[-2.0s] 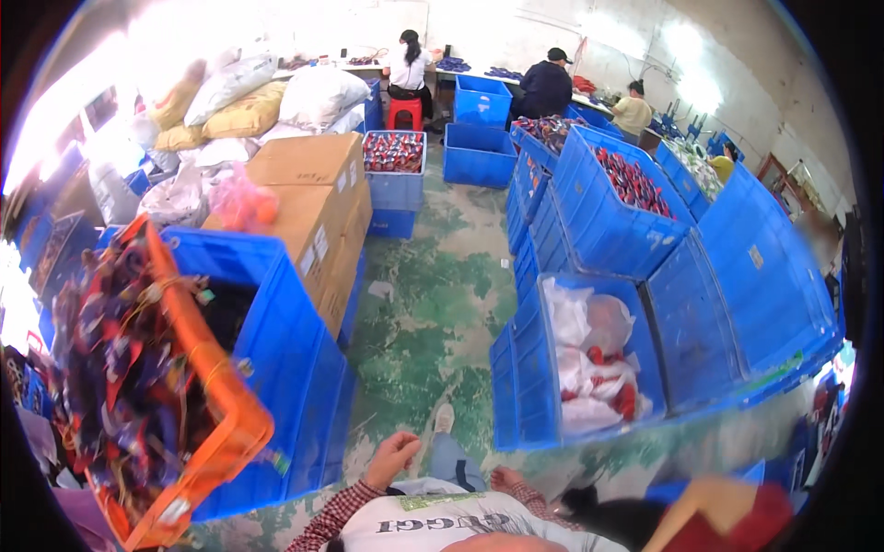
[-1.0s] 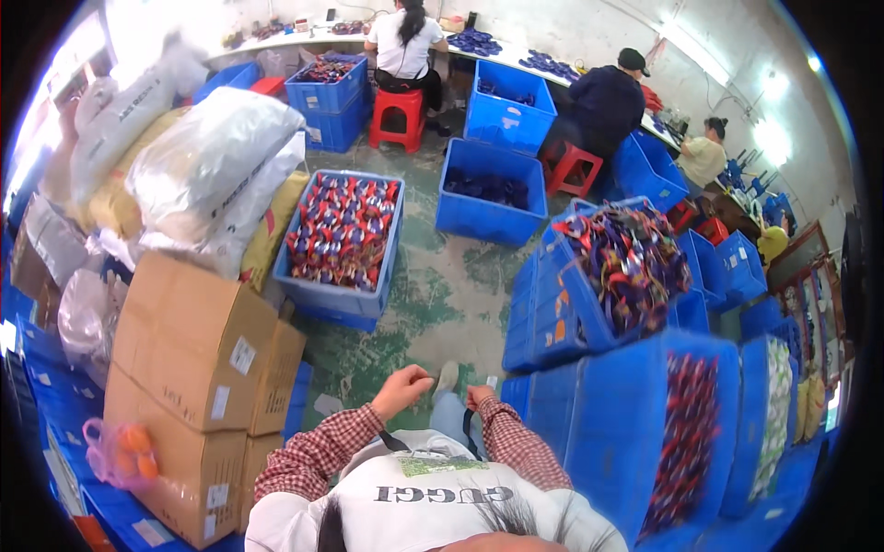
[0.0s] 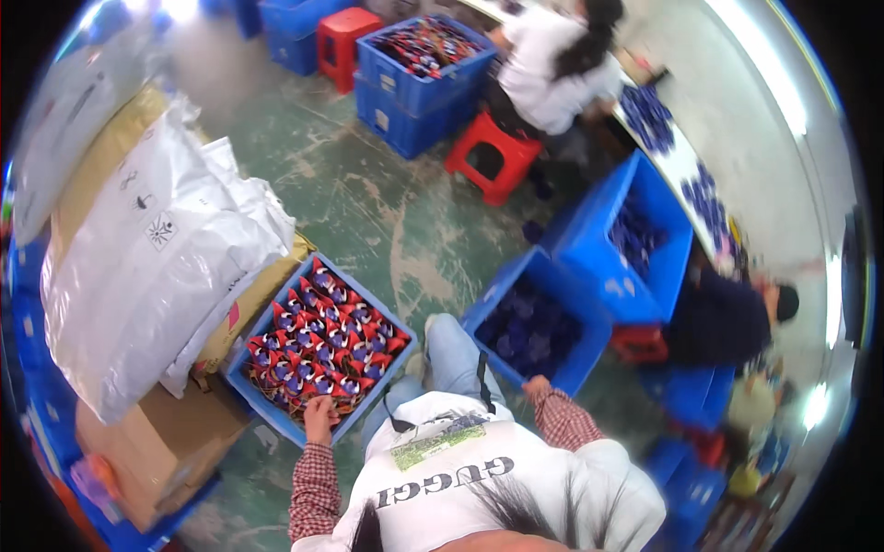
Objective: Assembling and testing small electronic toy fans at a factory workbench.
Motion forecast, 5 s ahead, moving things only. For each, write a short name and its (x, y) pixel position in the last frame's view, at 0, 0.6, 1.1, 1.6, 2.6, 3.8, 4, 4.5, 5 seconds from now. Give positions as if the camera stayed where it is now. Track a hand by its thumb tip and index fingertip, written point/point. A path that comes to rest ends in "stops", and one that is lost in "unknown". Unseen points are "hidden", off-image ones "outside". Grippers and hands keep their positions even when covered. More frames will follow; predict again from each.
left hand: (326, 399)/(329, 399) (364, 244)/(365, 246) (302, 117)/(305, 118) (289, 45)/(290, 48) outside outside outside outside outside
right hand: (519, 386)/(524, 390) (520, 214)/(522, 221) (392, 125)/(397, 131) (356, 50)/(356, 55) (390, 21)/(389, 25) (472, 7)/(474, 12) outside/(477, 0) outside outside

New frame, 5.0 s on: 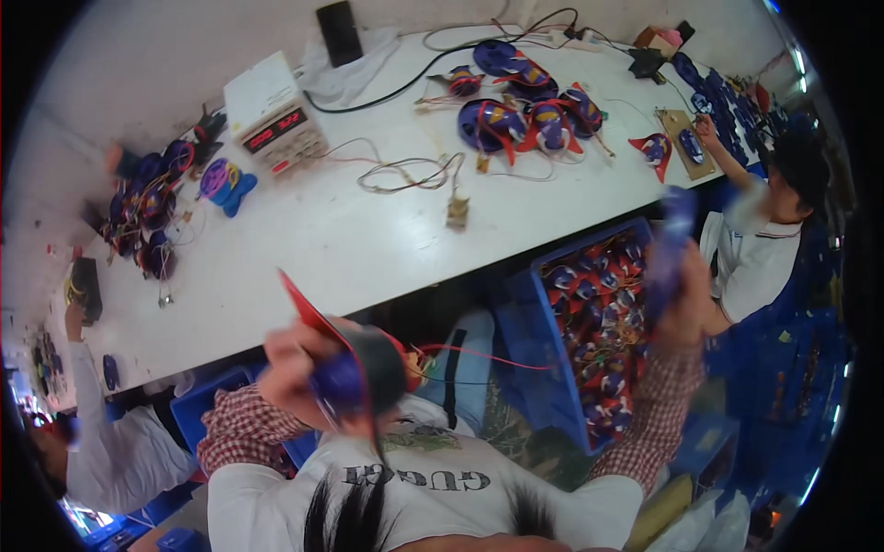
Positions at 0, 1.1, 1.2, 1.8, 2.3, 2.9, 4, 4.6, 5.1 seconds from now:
purple horned toy head with red collar: (352, 375) (231, 261) stops
round purple toy base: (670, 255) (350, 241) (350, 241) (359, 242) (357, 240) stops
wired battery test probe with wooden handle: (457, 211) (469, 206) (469, 204) (362, 234) (353, 243) stops
toy wire harness with small circuit boards: (431, 362) (255, 319) (255, 319) (255, 319) (255, 319) (255, 319) (290, 345) (272, 336) (290, 331)
left hand: (382, 412)/(305, 367) (277, 280)/(262, 256) (317, 246)/(304, 221) (336, 240)/(332, 228) (337, 240)/(332, 230) (231, 306)/(230, 297) (283, 375)/(279, 357) (272, 376)/(274, 355) (274, 377)/(275, 354)
right hand: (673, 253)/(668, 238) (467, 205)/(486, 186) (461, 201)/(475, 186) (360, 238)/(364, 222) (355, 251)/(354, 238) (364, 247)/(366, 225) (268, 293)/(270, 286) (322, 369)/(318, 356) (321, 363)/(321, 346)

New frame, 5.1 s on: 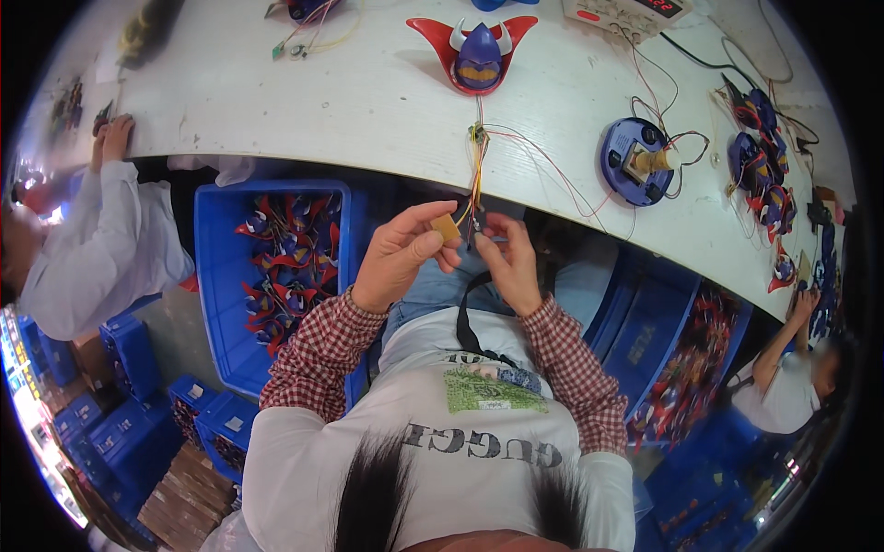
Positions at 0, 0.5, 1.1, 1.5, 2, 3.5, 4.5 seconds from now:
toy wire harness with small circuit boards: (475, 186) (476, 194) (468, 195) (460, 194) (454, 187) (480, 172) (472, 173)
left hand: (438, 239)/(451, 207) (456, 269)/(464, 245) (444, 253)/(446, 250) (433, 243)/(439, 240) (447, 141)/(452, 113) (459, 135)/(469, 123) (458, 242)/(463, 225)
right hand: (478, 244)/(487, 224) (467, 259)/(474, 238) (462, 267)/(467, 246) (467, 231)/(476, 207) (470, 240)/(472, 231) (495, 232)/(491, 229) (520, 215)/(526, 205)

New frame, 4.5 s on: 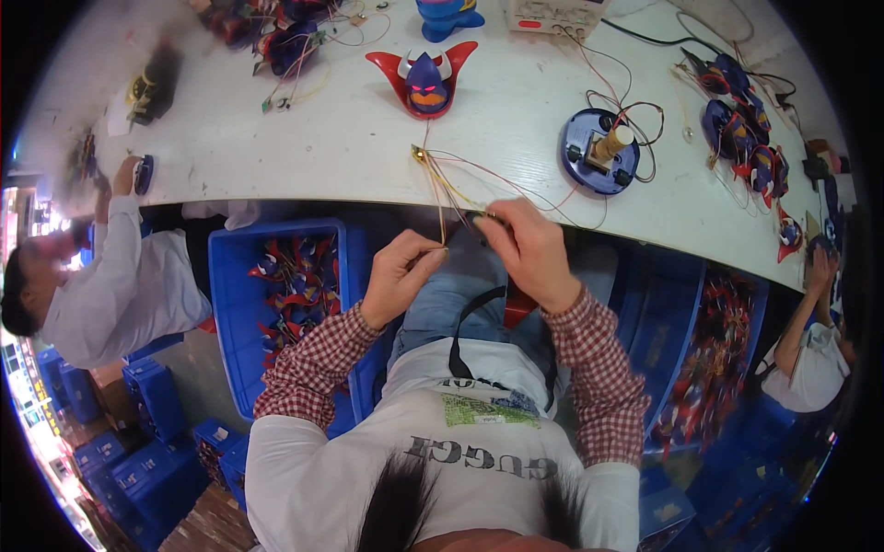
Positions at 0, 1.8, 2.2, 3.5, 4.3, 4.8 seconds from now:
purple horned toy head with red collar: (424, 83) (424, 83) (424, 83) (424, 83) (425, 78) (497, 78)
wired battery test probe with wooden handle: (609, 145) (609, 145) (609, 145) (650, 172) (686, 186) (686, 186)
toy wire harness with small circuit boards: (445, 193) (458, 184) (458, 187) (435, 170) (440, 171) (548, 173)
left hand: (439, 258)/(442, 242) (488, 224)/(481, 229) (489, 223)/(482, 228) (604, 187)/(586, 105) (445, 100)/(403, 78) (508, 102)/(489, 70)
right hand: (490, 223)/(495, 213) (506, 237)/(506, 225) unknown

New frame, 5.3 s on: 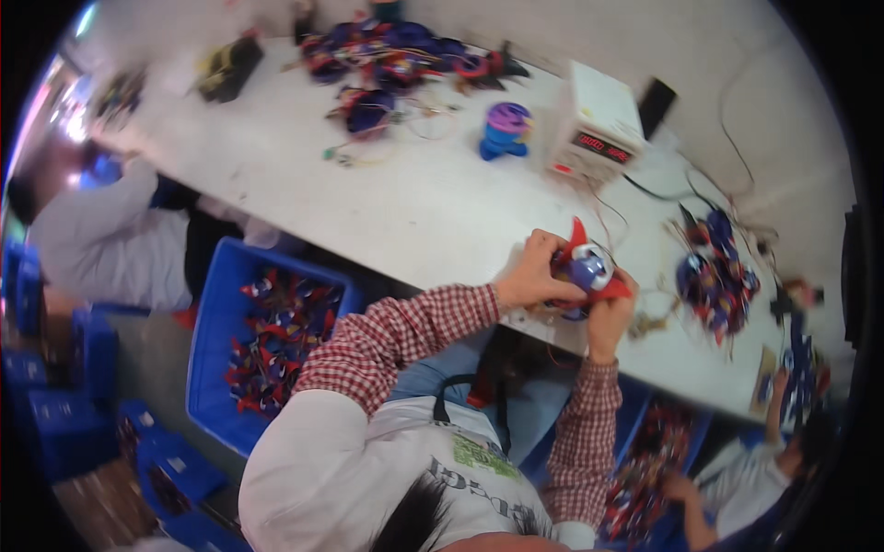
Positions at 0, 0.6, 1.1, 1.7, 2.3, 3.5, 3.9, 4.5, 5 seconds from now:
purple horned toy head with red collar: (588, 268) (273, 134) (296, 104) (296, 104) (296, 104) hidden hidden hidden hidden
round purple toy base: (577, 295) (268, 146) (291, 110) (291, 110) (291, 110) hidden hidden hidden hidden
purple horned toy head with red collar: (700, 282) (700, 282) (700, 282) (689, 282) (740, 294) (487, 341) (465, 168) (460, 192) (460, 192)
round purple toy base: (689, 276) (689, 276) (689, 276) (687, 274) (710, 265) (528, 258) (543, 274) stops
toy wire harness with small circuit boards: hidden (675, 303) (675, 303) (675, 303) (702, 299) (409, 363) (458, 276) (488, 261) (458, 254)
left hand: (577, 295)/(565, 247) (267, 127)/(268, 115) (481, 216)/(495, 199) (685, 253)/(688, 241) (708, 241)/(705, 231) (536, 219)/(549, 209) (402, 179)/(408, 171) (494, 276)/(498, 266) (522, 245)/(518, 231)
right hand: (597, 286)/(610, 265) (467, 299)/(481, 277) (725, 273)/(721, 273) (684, 298)/(703, 265) (734, 315)/(758, 282) (501, 376)/(479, 376) (457, 199)/(453, 195) (620, 251)/(622, 228) (650, 314)/(653, 304)

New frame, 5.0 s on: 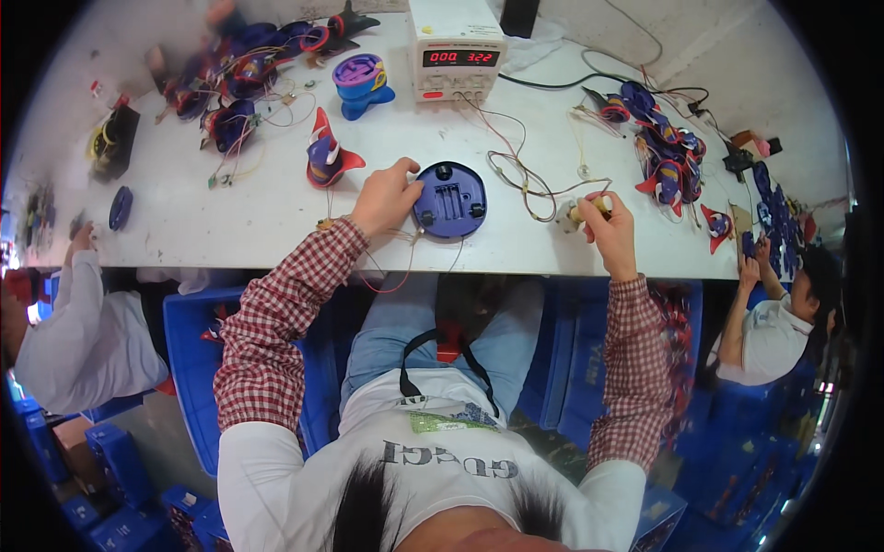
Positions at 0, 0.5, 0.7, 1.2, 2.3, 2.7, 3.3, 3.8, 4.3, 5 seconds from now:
wired battery test probe with wooden handle: (580, 213) (467, 192) (462, 202) stops
toy wire harness with small circuit boards: (331, 226) (331, 226) (331, 226) (331, 226) (339, 242) (344, 231) (359, 232) (362, 234) (393, 223) (376, 220)
left hand: (416, 186)/(411, 174) (427, 186)/(426, 175) (428, 185)/(427, 174) (423, 228)/(418, 217) (388, 262)/(390, 260) (331, 244)/(329, 227) (331, 240)/(332, 232) (332, 240)/(331, 231) (399, 227)/(389, 207) (377, 210)/(379, 210)
right hand: (581, 206)/(582, 194) (465, 205)/(465, 186) (459, 215)/(459, 198) (454, 210)/(461, 197) (413, 272)/(409, 259) (405, 224)/(402, 212) (344, 305)/(357, 283) (350, 293)/(348, 295) (358, 306)/(356, 304) (389, 258)/(380, 239)

